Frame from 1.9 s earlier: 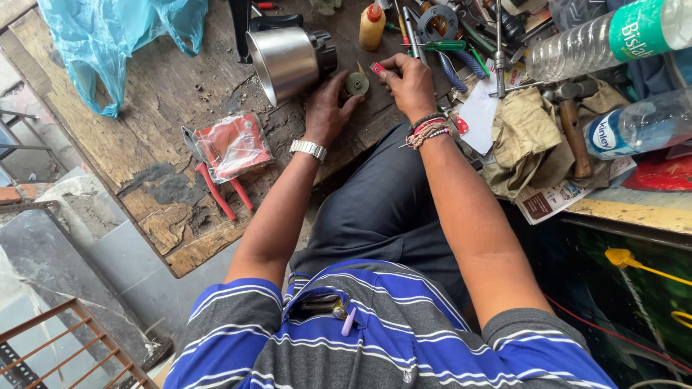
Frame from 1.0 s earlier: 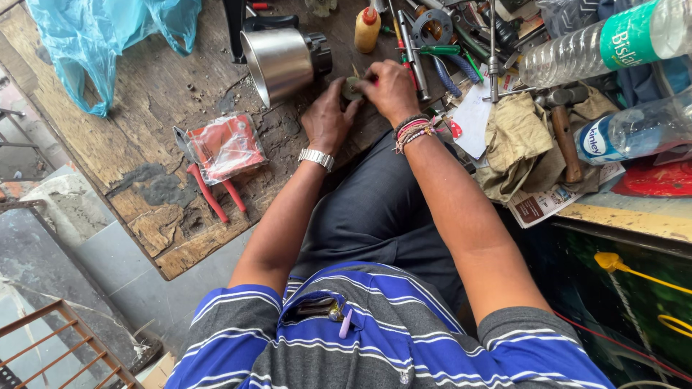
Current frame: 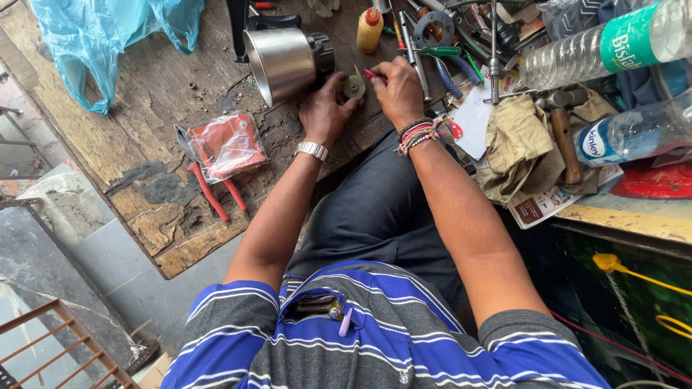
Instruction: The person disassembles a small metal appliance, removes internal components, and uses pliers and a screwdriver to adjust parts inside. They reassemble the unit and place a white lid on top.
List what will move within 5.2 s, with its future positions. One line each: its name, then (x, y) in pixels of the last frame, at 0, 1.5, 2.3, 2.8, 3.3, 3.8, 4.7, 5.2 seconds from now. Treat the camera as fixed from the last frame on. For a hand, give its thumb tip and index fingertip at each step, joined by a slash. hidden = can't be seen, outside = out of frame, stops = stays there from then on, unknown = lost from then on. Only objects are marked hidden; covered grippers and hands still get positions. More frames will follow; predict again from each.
small pink-red cutter blade: (370, 73) (365, 84) (354, 84) (360, 83) (371, 72) (373, 81) (364, 85) (372, 76)

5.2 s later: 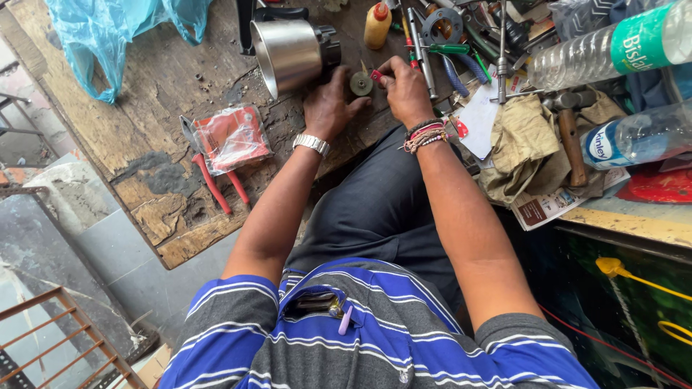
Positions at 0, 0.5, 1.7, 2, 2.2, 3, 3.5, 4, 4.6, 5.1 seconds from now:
round off-white plastic coupler: (361, 83) (361, 88) (365, 90) (364, 89) (364, 86) (358, 87) (359, 87) (361, 87) (364, 88) (352, 66)
small pink-red cutter blade: (376, 75) (383, 71) (375, 93) (378, 78) (379, 75) (363, 80) (365, 83) (365, 85) (384, 58) (384, 58)
left hand: (367, 102)/(348, 69) (370, 101)/(356, 74) (373, 102)/(359, 83) (373, 100)/(357, 78) (372, 100)/(356, 78) (366, 99)/(351, 76) (369, 100)/(352, 77) (369, 102)/(354, 76) (373, 106)/(357, 71) (269, 48)/(270, 41)
right hand: (380, 77)/(382, 72) (384, 74)/(383, 69) (379, 96)/(381, 89) (381, 80)/(384, 75) (382, 72)/(384, 69) (367, 81)/(367, 75) (369, 84)/(367, 77) (370, 84)/(366, 78) (382, 81)/(364, 79) (357, 62)/(353, 52)

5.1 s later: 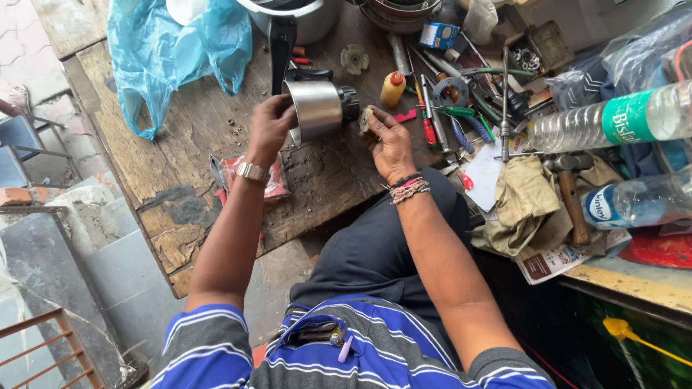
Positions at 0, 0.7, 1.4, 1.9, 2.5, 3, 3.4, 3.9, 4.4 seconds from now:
steel mixer jar with black base and handle: (319, 108) (354, 165) (358, 158) (343, 154) (347, 166) stops
round off-white plastic coupler: (367, 120) (371, 147) (384, 137) (414, 116) (421, 132) (372, 147) (375, 151) stops
left hand: (295, 103)/(296, 96) (363, 135)/(379, 130) (381, 152)/(389, 132) (378, 167)/(370, 131) (374, 176)/(372, 148) (357, 144)/(373, 132) (361, 148)/(374, 138) (363, 150)/(380, 136) (362, 150)/(376, 141)
right hand: (371, 118)/(368, 108) (384, 158)/(377, 128) (383, 149)/(379, 129) (414, 124)/(417, 104) (427, 143)/(429, 128) (379, 155)/(373, 134) (379, 159)/(376, 144) (409, 150)/(384, 129) (407, 152)/(383, 128)

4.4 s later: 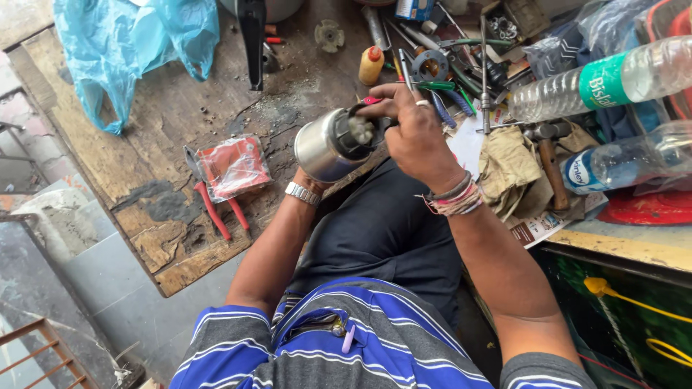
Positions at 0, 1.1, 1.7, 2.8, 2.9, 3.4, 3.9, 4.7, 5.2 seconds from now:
steel mixer jar with black base and handle: (334, 144) (334, 145) (332, 142) (332, 143) (332, 143) (332, 146) (339, 146) (338, 140) (330, 164)
round off-white plastic coupler: (361, 130) (364, 130) (358, 127) (360, 129) (360, 128) (360, 129) (357, 130) (358, 124) (354, 145)
left hand: (349, 127)/(363, 117) (350, 126)/(359, 117) (351, 131)/(357, 115) (350, 136)/(354, 117) (342, 127)/(352, 116) (329, 122)/(349, 115) (340, 121)/(363, 110) (369, 149)/(369, 124) (357, 160)/(356, 142)
right hand: (397, 125)/(372, 101) (370, 126)/(357, 124) (371, 124)/(358, 122) (363, 138)/(358, 116) (365, 142)/(358, 117) (364, 140)/(351, 116) (351, 161)/(390, 79) (359, 153)/(372, 94) (358, 158)/(350, 127)

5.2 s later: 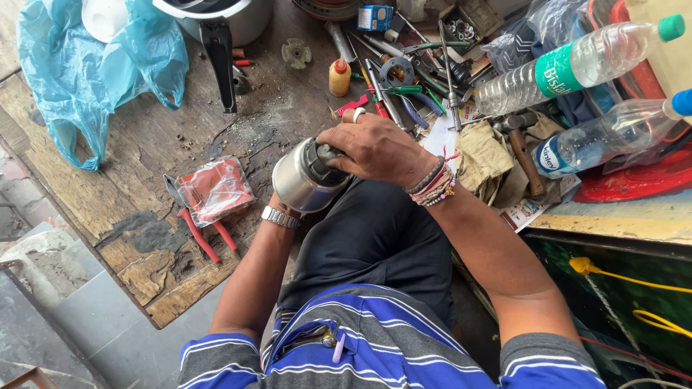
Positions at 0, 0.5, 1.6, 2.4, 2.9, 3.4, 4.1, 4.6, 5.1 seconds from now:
steel mixer jar with black base and handle: (310, 175) (310, 166) (302, 162) (305, 165) (294, 168) (292, 171) (290, 168) stops
round off-white plastic coupler: (328, 155) (329, 151) (301, 149) (310, 149) (351, 133) (343, 133) stops
left hand: (336, 168)/(333, 151) (317, 149)/(326, 137) (299, 141)/(317, 133) (324, 162)/(326, 138) (322, 168)/(316, 147) (311, 162)/(314, 148) (286, 151)/(298, 140) (293, 153)/(301, 140) (298, 155)/(307, 142)
right hand: (332, 167)/(321, 137) (325, 140)/(341, 122) (312, 179)/(306, 112) (324, 161)/(318, 135) (359, 129)/(362, 130) (423, 90)/(430, 93) (411, 56)/(419, 61) (420, 56)/(422, 60) (417, 55)/(412, 58)

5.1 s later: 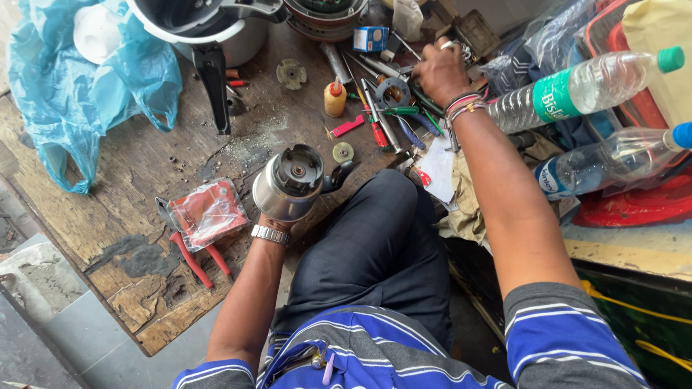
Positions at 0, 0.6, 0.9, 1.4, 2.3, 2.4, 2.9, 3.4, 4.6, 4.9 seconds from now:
steel mixer jar with black base and handle: (289, 183) (293, 180) (302, 174) (305, 176) (297, 178) (297, 178) (296, 180) (309, 174) (296, 174) (295, 168)
round off-white plastic coupler: (343, 152) (343, 152) (343, 152) (343, 152) (343, 152) (343, 152) (343, 152) (343, 152) (352, 144) (369, 135)
left hand: (300, 171)/(309, 157) (282, 165)/(300, 156) (298, 156)/(313, 141) (300, 158)/(314, 145) (314, 174)/(317, 157) (328, 184)/(322, 160) (295, 169)/(306, 155) (305, 162)/(315, 147) (327, 178)/(317, 153) (325, 167)/(320, 147)
right hand: (419, 70)/(414, 73) (420, 67)/(417, 67) (427, 76)/(420, 64) (426, 68)/(422, 65) (471, 48)/(469, 38) (464, 54)/(461, 42) (463, 49)/(464, 40) (361, 134)/(357, 127) (364, 147)/(358, 138) (359, 139)/(367, 128)

